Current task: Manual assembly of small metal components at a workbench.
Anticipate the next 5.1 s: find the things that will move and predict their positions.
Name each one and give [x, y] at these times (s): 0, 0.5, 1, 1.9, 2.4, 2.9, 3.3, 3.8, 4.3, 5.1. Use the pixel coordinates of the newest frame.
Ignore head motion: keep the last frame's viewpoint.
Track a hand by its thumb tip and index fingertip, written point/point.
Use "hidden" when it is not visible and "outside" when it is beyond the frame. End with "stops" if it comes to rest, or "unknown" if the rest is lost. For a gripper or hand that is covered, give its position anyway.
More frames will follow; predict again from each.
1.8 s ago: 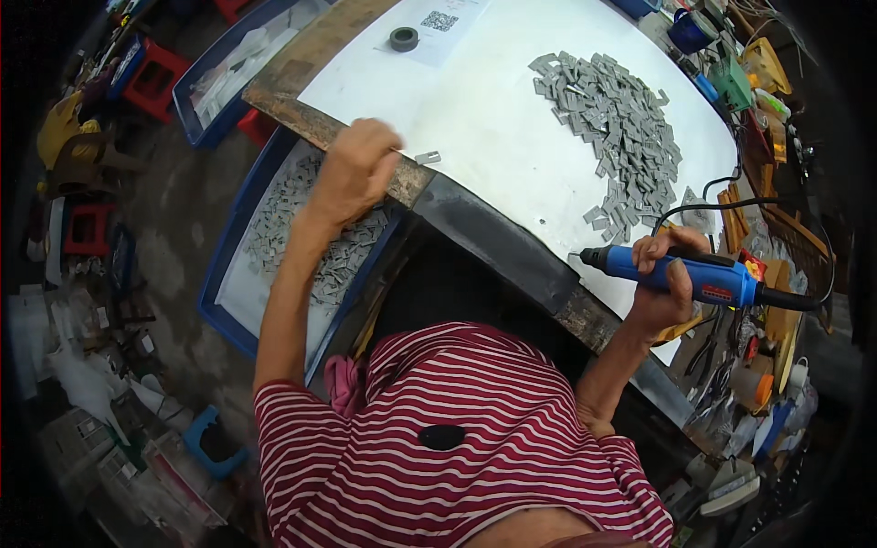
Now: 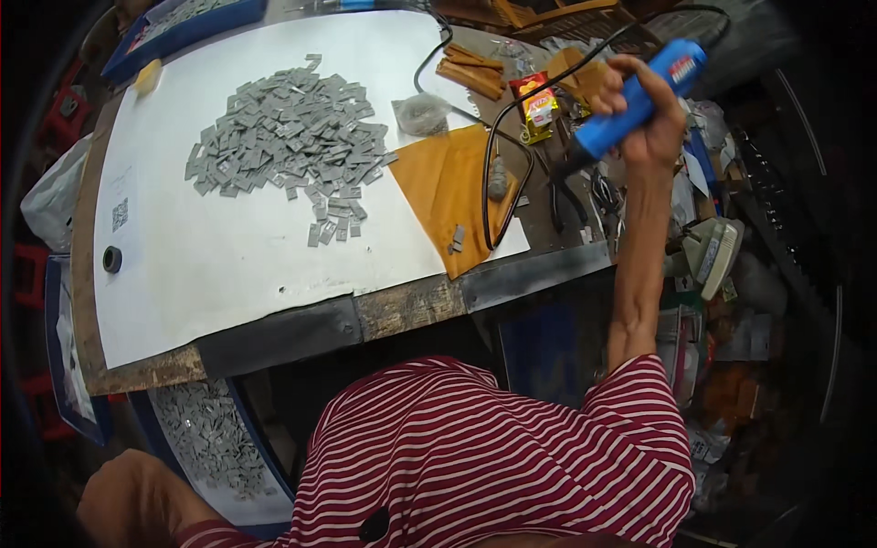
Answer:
blue electric screwdriver: [633, 107] [651, 12] [513, 56] [492, 118] [497, 116] [487, 102] stops
right hand: [651, 72]/[619, 62] outside/[656, 0] [481, 45]/[491, 53] [449, 68]/[467, 72] [489, 86]/[506, 84] [473, 244]/[478, 228] [463, 250]/[464, 239] [459, 249]/[459, 240] [461, 238]/[461, 229] [460, 234]/[469, 216]

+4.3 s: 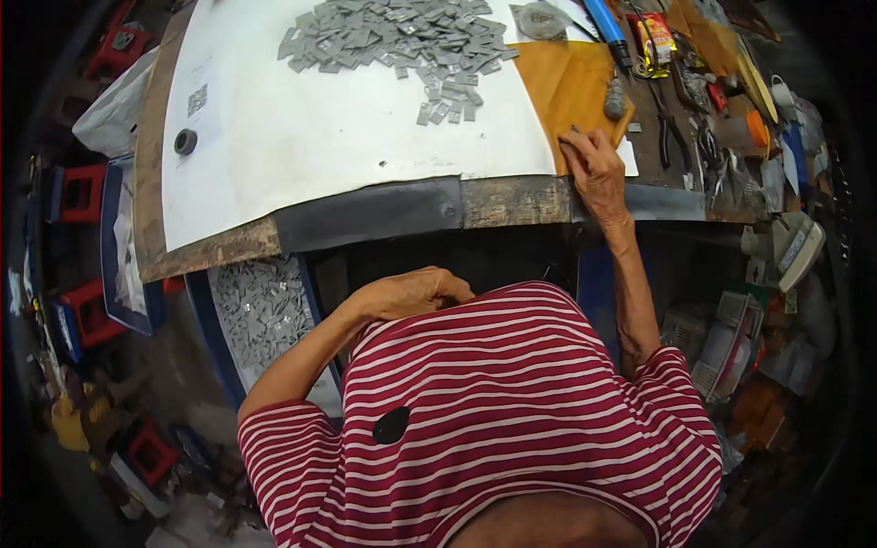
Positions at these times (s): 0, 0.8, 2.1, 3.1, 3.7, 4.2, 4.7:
small gray plate with metal insert: [565, 141] [570, 136] [580, 123] [580, 122] [581, 119] [588, 118] [598, 115]
left hand: [460, 321]/[482, 320] [440, 312]/[477, 290] [461, 303]/[450, 300] [513, 285]/[526, 271] [572, 327]/[584, 323] [580, 316]/[588, 309] [560, 331]/[560, 309]
right hand: [566, 147]/[567, 138] [565, 144]/[576, 128] [581, 133]/[583, 122] [583, 121]/[585, 116] [589, 116]/[590, 112] [595, 118]/[597, 117] [598, 120]/[596, 128]

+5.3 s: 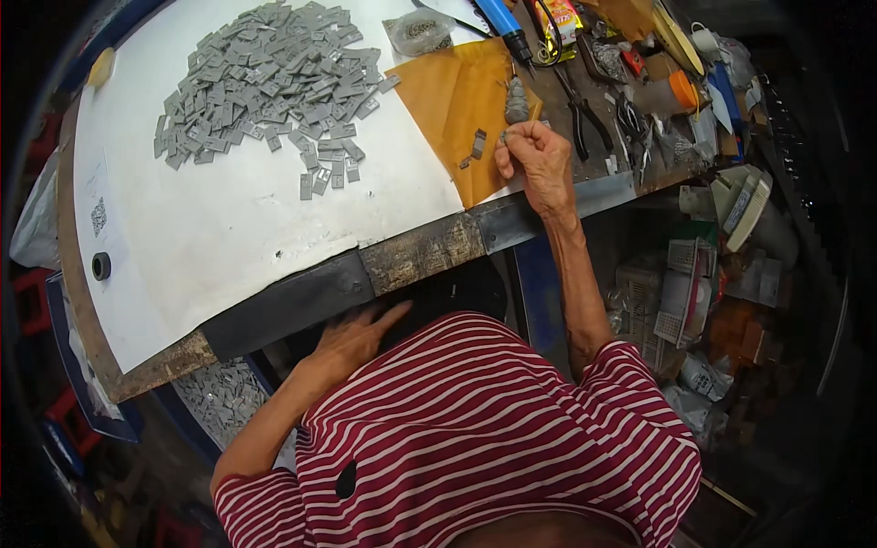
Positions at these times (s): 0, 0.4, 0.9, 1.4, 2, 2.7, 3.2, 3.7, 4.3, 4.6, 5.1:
small gray plate with metal insert: [503, 137] [502, 136] [492, 138] [488, 125] [485, 133] [487, 133] [498, 131] [496, 146] [475, 146] [419, 159] [401, 167]
left hand: [396, 346]/[413, 308] [344, 342]/[343, 317] [461, 320]/[471, 300] [501, 299]/[500, 292] [403, 321]/[422, 304] [336, 402]/[324, 374] [329, 418]/[321, 394] [319, 426]/[317, 406] [342, 295]/[347, 287] [408, 162]/[418, 159] [396, 165]/[404, 174]
right hand: [507, 135]/[506, 138] [505, 135]/[504, 136] [494, 142]/[495, 135] [494, 130]/[490, 123] [496, 137]/[493, 126] [496, 142]/[492, 119] [501, 138]/[500, 121] [498, 154]/[497, 139] [478, 154]/[479, 139] [437, 155]/[428, 132] [414, 178]/[396, 151]

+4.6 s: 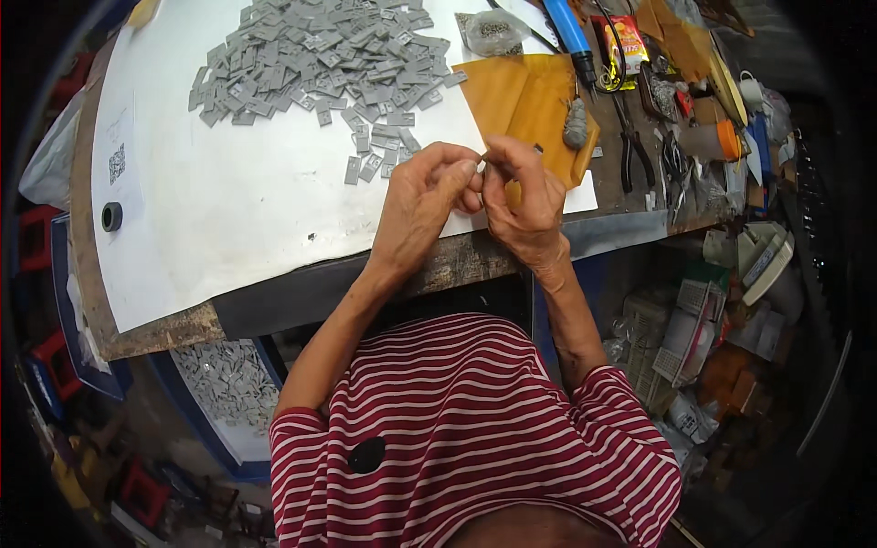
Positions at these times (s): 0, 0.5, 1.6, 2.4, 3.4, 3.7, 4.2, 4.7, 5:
small gray plate with metal insert: [481, 164] [461, 169] [450, 180] hidden hidden hidden hidden hidden hidden
small gray rectangular plate: [352, 170] [352, 170] [352, 170] hidden [371, 177] [404, 192] [416, 199] stops
tiny dark metal insert: hidden hidden hidden [455, 184] [441, 189] [438, 187] [426, 195] [422, 197] hidden
left hand: [470, 166]/[478, 164] [455, 166]/[461, 176] [437, 179]/[446, 194] [346, 177]/[344, 171] [373, 183]/[374, 167] [399, 199]/[407, 183] [407, 203]/[416, 193] stops
right hand: [497, 164]/[496, 139] [472, 183]/[465, 153] [463, 176]/[455, 180] [458, 179]/[459, 193] [447, 184]/[449, 192] [444, 185]/[444, 190] [434, 192]/[435, 198] [429, 192]/[430, 194] [427, 191]/[426, 194]

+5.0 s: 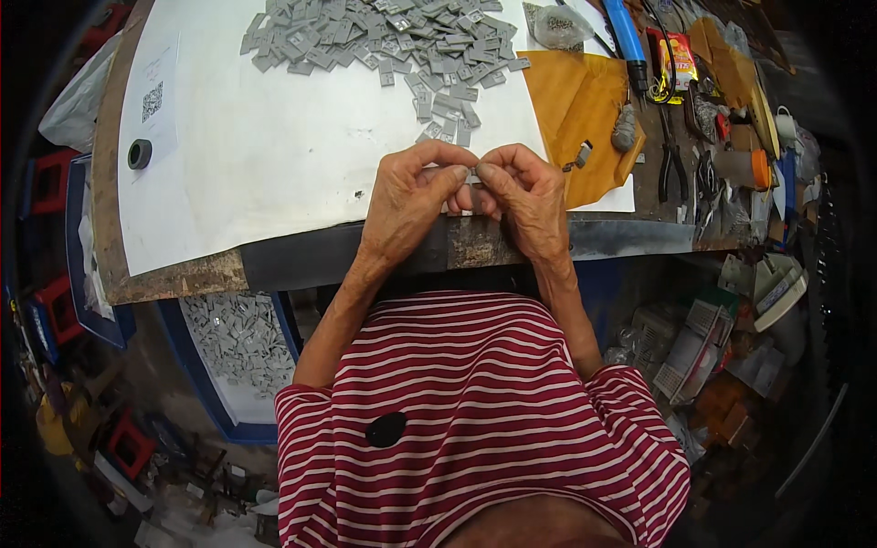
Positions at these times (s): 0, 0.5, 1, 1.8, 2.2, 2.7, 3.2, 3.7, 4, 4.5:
left hand: [463, 171]/[474, 167] [457, 171]/[467, 162] [458, 172]/[468, 163] [454, 185]/[461, 164] [459, 188]/[464, 166] [459, 192]/[464, 166] [460, 182]/[465, 173] [464, 179]/[471, 167] stops

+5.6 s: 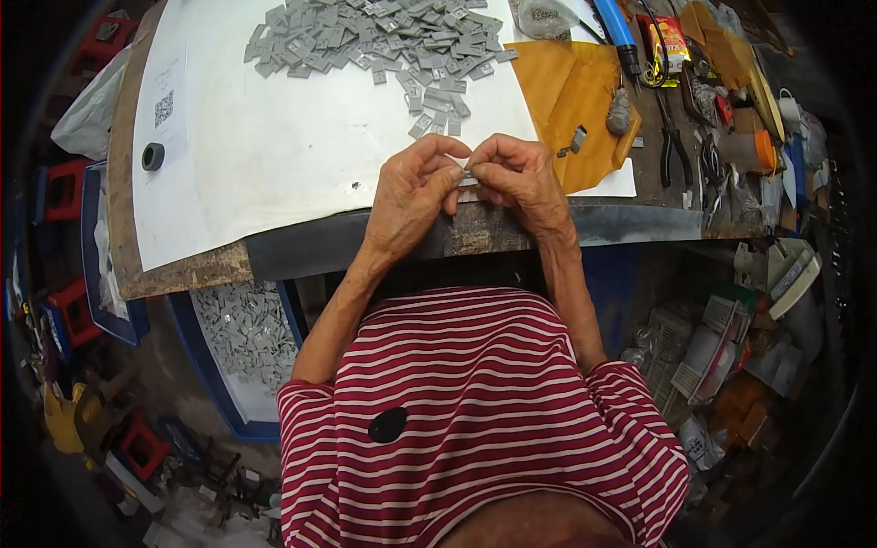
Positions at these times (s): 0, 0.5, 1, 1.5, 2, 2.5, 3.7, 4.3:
small gray rectangular plate: [466, 177] [467, 167] [470, 168] [465, 165] [468, 174] [470, 184] [432, 158] [306, 138]
left hand: [459, 171]/[468, 160] [460, 160]/[468, 152] [469, 165]/[469, 154] [465, 169]/[469, 155] [468, 185]/[467, 162] [466, 192]/[463, 171] [430, 169]/[425, 150] [305, 144]/[298, 134]
right hand: [475, 168]/[472, 169] [474, 162]/[473, 163] [475, 166]/[473, 167] [472, 167]/[472, 165] [478, 166]/[477, 165] [484, 173]/[477, 177] [494, 166]/[480, 161] [578, 159]/[579, 149]

